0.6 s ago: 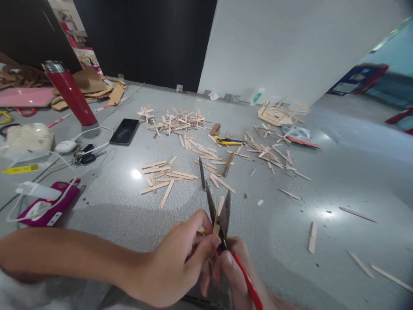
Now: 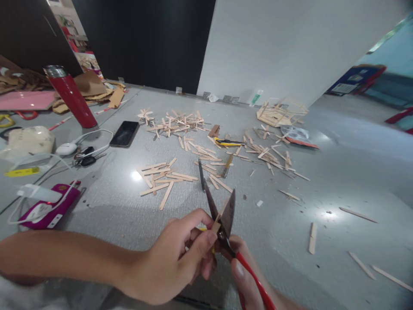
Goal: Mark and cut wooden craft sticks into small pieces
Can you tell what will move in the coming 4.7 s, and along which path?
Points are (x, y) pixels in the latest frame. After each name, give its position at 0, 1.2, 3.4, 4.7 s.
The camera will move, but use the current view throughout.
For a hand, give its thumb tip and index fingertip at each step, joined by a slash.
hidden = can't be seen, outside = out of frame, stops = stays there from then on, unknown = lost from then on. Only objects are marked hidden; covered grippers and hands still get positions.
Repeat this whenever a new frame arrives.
marked wooden craft stick: (218, 220) (209, 197) (212, 217) (213, 218)
left hand: (221, 227)/(212, 247) (212, 209)/(211, 189) (226, 223)/(215, 215) (225, 221)/(215, 214)
right hand: (226, 265)/(210, 263) (225, 258)/(211, 261) (227, 257)/(217, 285) (233, 261)/(220, 282)

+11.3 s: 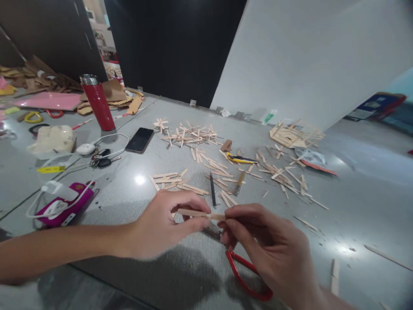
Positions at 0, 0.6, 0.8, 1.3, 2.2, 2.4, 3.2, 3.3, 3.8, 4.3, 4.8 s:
marked wooden craft stick: (205, 215) (205, 218) (207, 221) (204, 217) (205, 215) (202, 215) (197, 223) (197, 224) (195, 232) (197, 226) (194, 234)
left hand: (210, 219)/(209, 219) (205, 220)/(207, 233) (206, 220)/(208, 224) (214, 219)/(204, 240) (206, 208)/(209, 222) (212, 219)/(209, 223) (207, 223)/(200, 233) (206, 224)/(200, 233) (200, 229)/(200, 234) (202, 222)/(201, 230) (200, 229)/(197, 232)
right hand: (226, 217)/(224, 218) (213, 220)/(209, 222) (223, 227)/(208, 224) (212, 221)/(205, 227) (210, 207)/(212, 227) (209, 208)/(210, 229) (204, 216)/(204, 238) (204, 217)/(204, 239) (203, 223)/(203, 246) (204, 217)/(202, 239) (202, 223)/(201, 242)

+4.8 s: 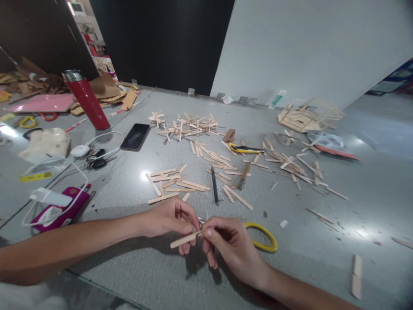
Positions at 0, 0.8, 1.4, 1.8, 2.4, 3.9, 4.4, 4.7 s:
marked wooden craft stick: (193, 237) (193, 241) (201, 211) (198, 215) (193, 195) (195, 202) (197, 207) (197, 206)
slim yellow and metal utility knife: (244, 176) (244, 176) (244, 176) (244, 176) (244, 176) (227, 238) (216, 226) (212, 222)
left hand: (198, 233)/(196, 234) (200, 245)/(196, 240) (207, 225)/(206, 216) (207, 221)/(205, 222) (193, 190)/(190, 200) (196, 203)/(192, 218) (193, 206)/(193, 224) (195, 208)/(189, 227)
right hand: (201, 225)/(201, 244) (207, 236)/(202, 247) (210, 216)/(214, 240) (210, 218)/(216, 243) (234, 183)/(229, 183) (227, 236)/(216, 215) (223, 239)/(215, 216) (229, 242)/(215, 219)

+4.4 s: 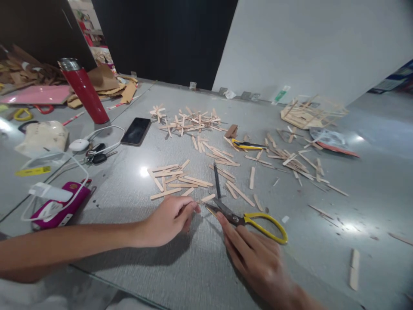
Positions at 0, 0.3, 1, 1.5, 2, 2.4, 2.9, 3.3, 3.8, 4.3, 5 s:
marked wooden craft stick: (200, 202) (200, 202) (208, 224) (209, 224) (211, 215) (201, 205) (200, 211) (202, 213) (197, 189) (207, 204) (213, 216)
slim yellow and metal utility knife: (223, 222) (218, 217) (236, 221) (237, 219) (240, 214) (225, 218) (218, 219) (221, 221) (243, 245) (278, 271) (270, 294)
left hand: (196, 202)/(196, 219) (199, 204)/(193, 223) (209, 226)/(209, 236) (220, 225)/(217, 238) (214, 215)/(210, 223) (196, 196)/(190, 212) (195, 202)/(188, 216) (197, 202)/(188, 215) (199, 197)/(191, 210) (207, 212)/(202, 229) (209, 222)/(197, 239)
right hand: (226, 234)/(220, 212) (233, 237)/(220, 215) (222, 215)/(224, 229) (220, 214)/(225, 231) (225, 211)/(221, 221) (237, 226)/(222, 210) (230, 230)/(217, 213) (229, 231)/(217, 213) (232, 222)/(221, 216) (234, 244)/(222, 226) (224, 243)/(213, 240)

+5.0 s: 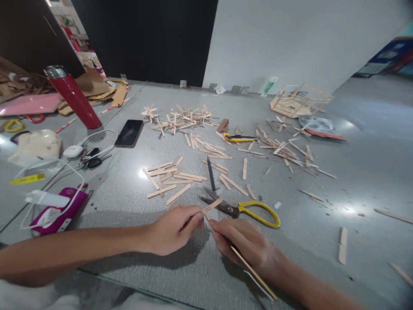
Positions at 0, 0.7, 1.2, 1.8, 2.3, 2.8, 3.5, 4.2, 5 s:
slim yellow and metal utility knife: (247, 264) (247, 274) (246, 253) (256, 249) (251, 228) (258, 237) (236, 241) (240, 235) (240, 244)
left hand: (203, 214)/(193, 231) (203, 219)/(193, 233) (204, 214)/(193, 230) (205, 217)/(196, 233) (205, 219)/(196, 233) (202, 213)/(200, 232) (199, 214)/(210, 212) (197, 212)/(206, 212) (200, 199)/(209, 215)
right hand: (218, 232)/(207, 230) (216, 234)/(212, 242) (214, 232)/(210, 230) (222, 230)/(213, 236) (220, 220)/(213, 225) (224, 220)/(218, 227) (215, 216)/(208, 212) (222, 207)/(215, 204) (219, 216)/(212, 221)

